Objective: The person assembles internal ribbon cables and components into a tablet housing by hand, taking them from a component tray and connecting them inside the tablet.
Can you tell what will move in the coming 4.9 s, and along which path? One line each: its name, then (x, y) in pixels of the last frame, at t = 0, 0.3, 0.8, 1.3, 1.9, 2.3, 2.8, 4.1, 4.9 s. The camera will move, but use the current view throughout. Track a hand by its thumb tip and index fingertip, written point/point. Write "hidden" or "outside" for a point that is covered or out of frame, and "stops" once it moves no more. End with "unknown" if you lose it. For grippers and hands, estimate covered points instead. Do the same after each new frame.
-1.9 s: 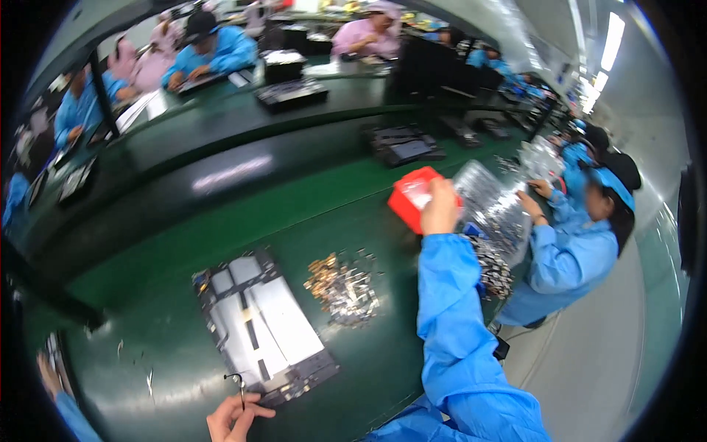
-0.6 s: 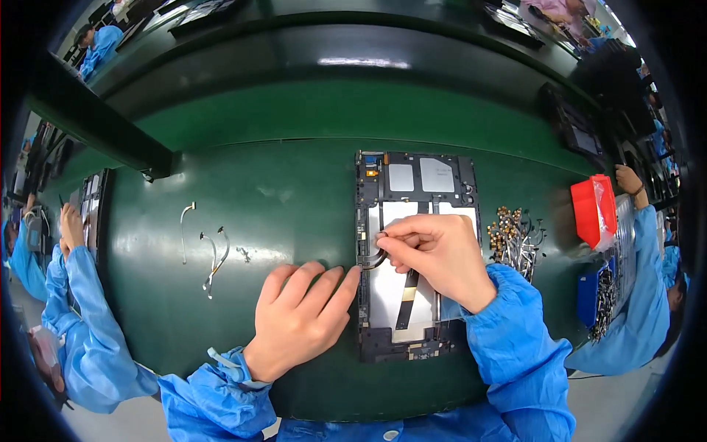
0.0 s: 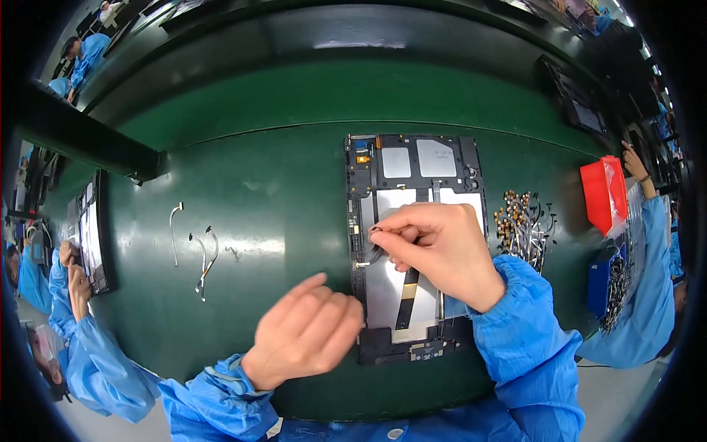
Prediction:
open black tablet housing: (416, 248) (416, 248) (416, 248) (416, 248) (416, 248) (416, 248) (427, 244) (341, 41) (341, 41)
thin black ribbon cable: (376, 253) (376, 250) (379, 241) (379, 233) (380, 232) (378, 232) (389, 229) hidden hidden
thin black ribbon cable: (213, 259) (213, 259) (213, 259) (213, 259) (213, 259) (213, 259) (213, 259) (405, 250) (472, 314)
left hand: (337, 312)/(350, 296) (381, 307)/(387, 292) (390, 314)/(378, 284) (395, 317)/(380, 285) (395, 316)/(377, 289) (397, 315)/(381, 284) (346, 312)/(348, 285) (401, 268)/(405, 252) (475, 335)/(490, 310)
right hand: (379, 239)/(380, 235) (382, 233)/(381, 226) (382, 233)/(382, 219) (380, 209)/(384, 201) (380, 207)/(384, 199) (399, 233)/(390, 213) (445, 363)/(426, 303) (415, 289)/(402, 254) (497, 332)/(513, 313)

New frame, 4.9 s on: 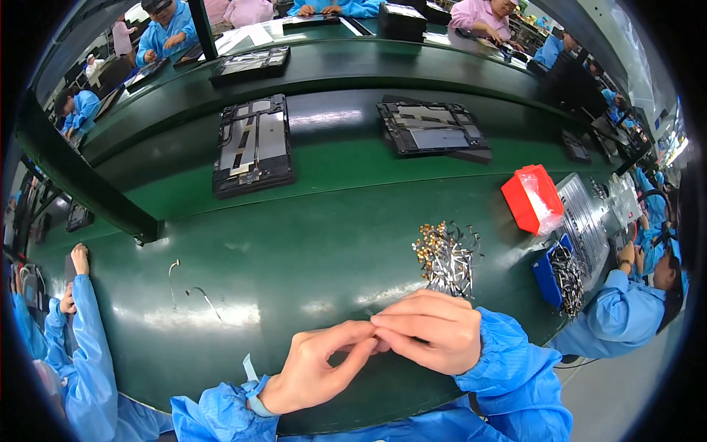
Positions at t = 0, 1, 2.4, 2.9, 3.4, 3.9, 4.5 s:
open black tablet housing: (433, 128) (433, 128) (405, 150) (399, 275) (408, 305) stops
thin black ribbon cable: (373, 327) hidden (412, 117) (430, 258) (428, 392) (383, 331) (382, 330)
left hand: (369, 340)/(378, 320) (364, 303)/(379, 280) (402, 143)/(408, 139) (386, 391)/(396, 391) (414, 409)/(424, 401) (358, 363)/(360, 351) (369, 362)/(370, 349)
right hand: (385, 335)/(383, 315) (557, 180)/(555, 177) (433, 139)/(432, 111) (437, 281)/(424, 235) (458, 360)/(455, 333) (397, 338)/(386, 324) (381, 318)/(380, 311)

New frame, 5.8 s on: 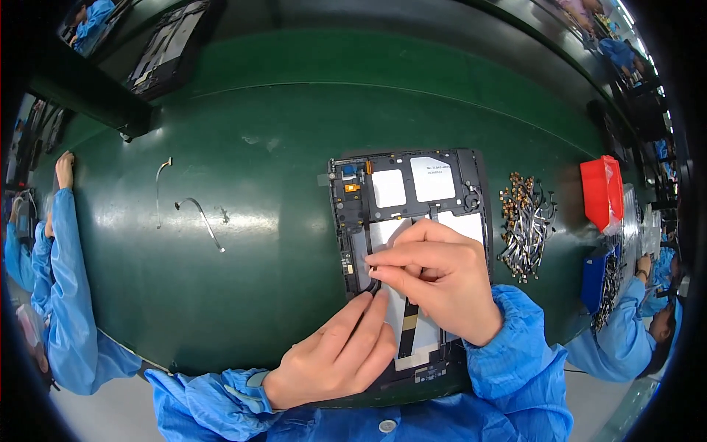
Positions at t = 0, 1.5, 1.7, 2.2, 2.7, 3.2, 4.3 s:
open black tablet housing: (411, 265) (411, 265) (411, 265) (393, 184) (377, 10) outside outside
thin black ribbon cable: (374, 284) (375, 269) (377, 267) hidden hidden hidden hidden
thin black ribbon cable: (203, 218) (203, 218) (203, 218) (203, 218) hidden hidden (468, 221)
left hand: (376, 333)/(374, 327) (381, 337)/(369, 329) (362, 326)/(360, 318) (182, 212)/(172, 201) (190, 202)/(186, 199) (190, 204)/(182, 188) (450, 267)/(467, 241)
right hand: (381, 274)/(377, 258) (398, 275)/(381, 249) (404, 294)/(386, 251) (413, 296)/(384, 231) (370, 79)/(356, 23) (371, 159)/(342, 122) (482, 216)/(465, 196)

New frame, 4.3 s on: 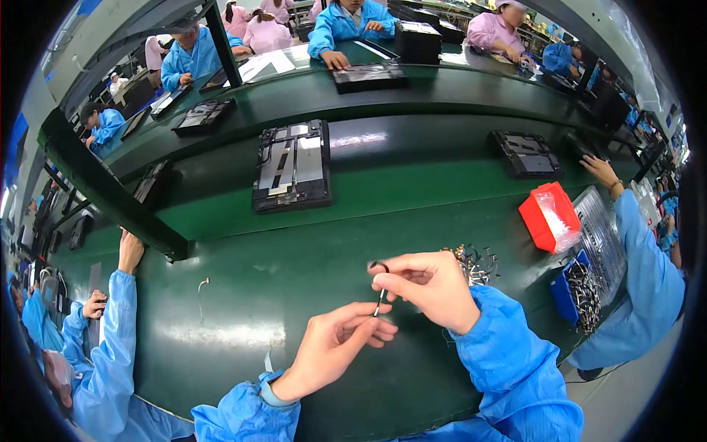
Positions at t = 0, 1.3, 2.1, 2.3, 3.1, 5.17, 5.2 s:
open black tablet housing: (526, 154) (526, 154) (526, 154) (526, 154) (493, 149) (402, 326) (402, 326)
thin black ribbon cable: (382, 293) (399, 289) (377, 296) (378, 298) (383, 308) (371, 351) (371, 349)
left hand: (372, 321)/(387, 305) (384, 334)/(396, 311) (367, 318)/(375, 311) (371, 322)/(379, 315) (372, 330)/(381, 325) (347, 367)/(357, 359) (347, 368)/(358, 360)
right hand: (375, 287)/(367, 279) (426, 298)/(423, 290) (560, 204)/(554, 201) (565, 208)/(559, 204) (523, 140)/(533, 151) (382, 346)/(376, 339) (383, 347)/(377, 339)

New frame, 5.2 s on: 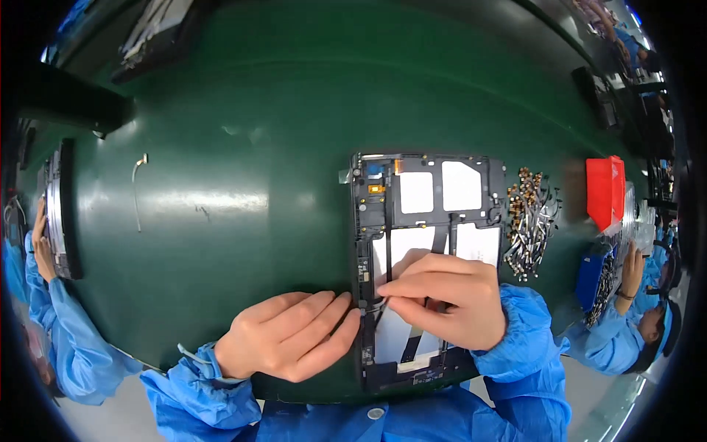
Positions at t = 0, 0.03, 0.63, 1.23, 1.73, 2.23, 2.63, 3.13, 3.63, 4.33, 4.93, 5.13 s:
open black tablet housing: (426, 271) (426, 271) (426, 271) (426, 271) (426, 271) (426, 271) (426, 271) (426, 271) (420, 290) (374, 25) outside outside
thin black ribbon cable: (376, 305) (377, 303) (380, 300) (390, 286) (390, 280) (390, 269) (389, 269) (389, 267) (376, 261) hidden hidden hidden
thin black ribbon cable: (135, 188) (135, 188) (135, 188) (135, 188) (135, 188) (135, 188) (135, 188) (135, 188) (135, 188) (164, 163) (465, 308) (516, 342)
left hand: (332, 320)/(350, 311) (332, 321)/(351, 313) (325, 321)/(341, 314) (374, 332)/(392, 327) (391, 342)/(389, 312) (395, 338)/(392, 314) (391, 332)/(391, 314) (393, 332)/(390, 311) (371, 331)/(378, 314) (151, 171)/(147, 169) (478, 334)/(456, 303) (539, 366)/(522, 344)
right hand: (394, 300)/(388, 288) (395, 302)/(389, 290) (396, 297)/(389, 285) (400, 272)/(401, 253) (402, 267)/(398, 252) (397, 245)/(401, 237) (396, 242)/(400, 236) (423, 300)/(404, 272) (410, 346)/(395, 304) (389, 108)/(366, 27) (493, 309)/(450, 266) (523, 340)/(497, 327)

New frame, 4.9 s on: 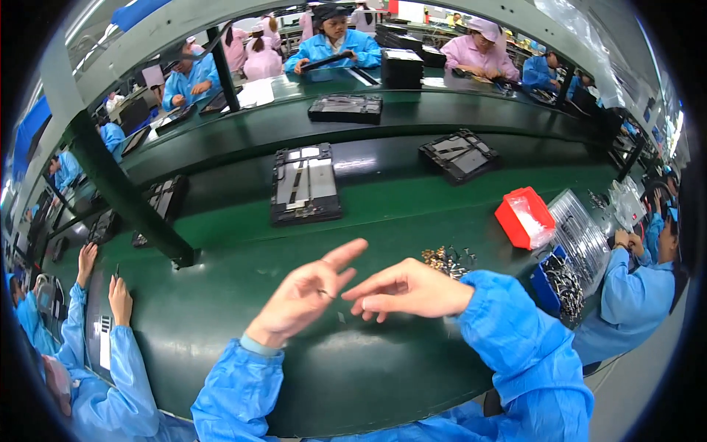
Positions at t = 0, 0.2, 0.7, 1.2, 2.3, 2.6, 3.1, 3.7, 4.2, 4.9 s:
open black tablet housing: (460, 155) (460, 155) (460, 155) (460, 155) (460, 155) (460, 155) (460, 155) (402, 163) (372, 172) (368, 329)
thin black ribbon cable: (327, 295) (382, 318) (418, 317) (442, 313) (389, 287) (380, 282) (396, 266) (387, 266) (309, 253) (266, 282)
left hand: (330, 299)/(330, 298) (384, 316)/(376, 313) (407, 314)/(418, 312) (437, 333)/(440, 323) (415, 333)/(426, 315) (381, 292)/(382, 274) (397, 298)/(396, 279) (389, 296)/(388, 281) (331, 286)/(325, 272) (284, 294)/(278, 285)
right hand: (364, 307)/(344, 299) (390, 318)/(379, 320) (409, 331)/(402, 333) (453, 305)/(464, 270) (522, 207)/(521, 206) (533, 204)/(531, 202) (493, 158)/(488, 148) (431, 166)/(454, 157) (408, 143)/(405, 149) (395, 319)/(382, 279)

